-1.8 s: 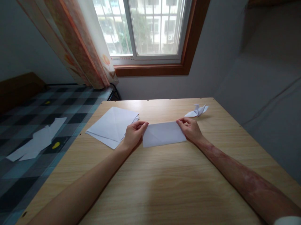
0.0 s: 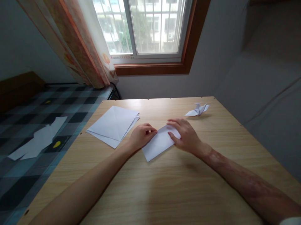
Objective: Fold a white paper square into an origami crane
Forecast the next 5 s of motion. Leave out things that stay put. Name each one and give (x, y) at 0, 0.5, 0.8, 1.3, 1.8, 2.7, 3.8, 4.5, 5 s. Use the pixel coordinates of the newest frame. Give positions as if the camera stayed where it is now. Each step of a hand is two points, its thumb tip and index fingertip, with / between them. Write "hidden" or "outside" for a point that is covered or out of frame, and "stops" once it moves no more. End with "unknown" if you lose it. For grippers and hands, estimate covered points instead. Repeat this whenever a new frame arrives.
folded white paper sheet: (161, 142) (164, 139) (164, 138) (165, 137) (164, 136) (163, 140) (164, 146) (164, 139) (163, 135)
right hand: (169, 134)/(166, 126) (151, 189)/(142, 160) (151, 190)/(143, 157) (155, 190)/(146, 156) unknown

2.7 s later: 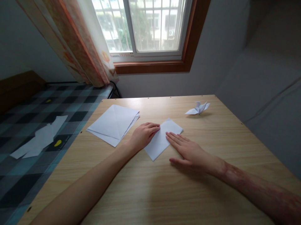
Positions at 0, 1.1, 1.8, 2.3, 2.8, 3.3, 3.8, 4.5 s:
folded white paper sheet: (163, 138) (164, 145) (164, 138) (164, 134) stops
left hand: (156, 132)/(162, 130) (158, 131)/(159, 130) (157, 131)/(156, 132) (156, 130)/(155, 130) (154, 126)/(153, 128) (154, 125)/(152, 127) (150, 121)/(147, 124) (168, 165)/(179, 140)
right hand: (171, 160)/(165, 137) (175, 131)/(172, 125) (178, 125)/(179, 121) (179, 123)/(180, 124) (181, 121)/(182, 122) (181, 121)/(181, 119) (180, 123)/(180, 120) (180, 127)/(177, 126)

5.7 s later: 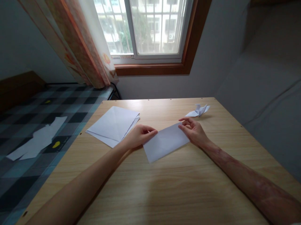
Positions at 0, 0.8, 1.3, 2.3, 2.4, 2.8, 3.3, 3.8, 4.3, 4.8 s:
folded white paper sheet: (166, 142) (165, 125) (169, 126) (169, 127) (169, 127) (168, 126) (172, 127) (170, 126) (170, 130) (172, 132)
left hand: (157, 133)/(157, 136) (158, 126)/(158, 130) (161, 129)/(161, 136) (163, 132)/(160, 139) (163, 132)/(160, 139) (163, 132)/(160, 138) (163, 134)/(161, 139) (162, 132)/(160, 137) (163, 135)/(159, 141) (163, 137)/(160, 142)
right hand: (179, 126)/(179, 121) (178, 123)/(176, 129) (174, 129)/(174, 132) (174, 129)/(175, 132) (174, 129)/(175, 132) (174, 130)/(173, 131) (171, 135)/(168, 131) (174, 133)/(173, 130) (179, 127)/(178, 129) (181, 126)/(179, 125)

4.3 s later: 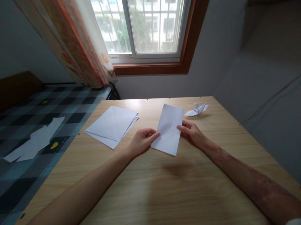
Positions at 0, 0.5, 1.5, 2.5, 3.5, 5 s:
folded white paper sheet: (168, 129) (171, 132) (171, 136) (163, 152) stops
right hand: (177, 127)/(176, 129) (179, 125)/(178, 125) (186, 118)/(188, 128) (176, 128)/(178, 140) (172, 135)/(173, 139) (177, 125)/(174, 137)

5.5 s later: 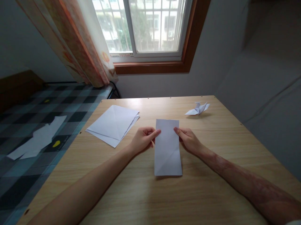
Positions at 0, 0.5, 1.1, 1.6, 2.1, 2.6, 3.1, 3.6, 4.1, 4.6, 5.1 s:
folded white paper sheet: (167, 146) (165, 138) (162, 125) (159, 123) (160, 123) (159, 123) (159, 123) (163, 127) (165, 131) (170, 129) (167, 137)
left hand: (162, 132)/(158, 140) (161, 130)/(160, 136) (159, 128)/(158, 135) (157, 125)/(156, 133) (155, 125)/(157, 131) (155, 124)/(157, 129) (155, 124)/(156, 131) (157, 127)/(157, 134) (160, 130)/(160, 137) (161, 131)/(159, 131) (157, 132)/(160, 132)
right hand: (174, 129)/(173, 139) (170, 134)/(170, 142) (169, 135)/(168, 140) (169, 137)/(179, 150) (173, 136)/(174, 148) (171, 138)/(178, 149) (171, 138)/(176, 148) (173, 135)/(173, 146) (174, 131)/(173, 140) (179, 125)/(179, 126) (177, 132)/(174, 133)

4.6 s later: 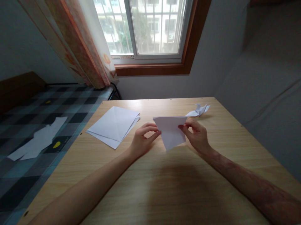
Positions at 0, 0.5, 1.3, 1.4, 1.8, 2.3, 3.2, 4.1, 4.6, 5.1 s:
folded white paper sheet: (171, 131) (168, 138) (165, 135) (164, 135) (164, 135) (165, 145) (169, 140) (163, 146) (167, 146) (166, 146)
right hand: (179, 126)/(180, 127) (178, 133)/(174, 135) (175, 140)/(177, 146) (175, 137)/(175, 140) (174, 134)/(172, 135) (175, 141)/(172, 143) (181, 131)/(178, 135) (169, 135)/(170, 136) (170, 134)/(171, 134) (170, 135)/(170, 132)

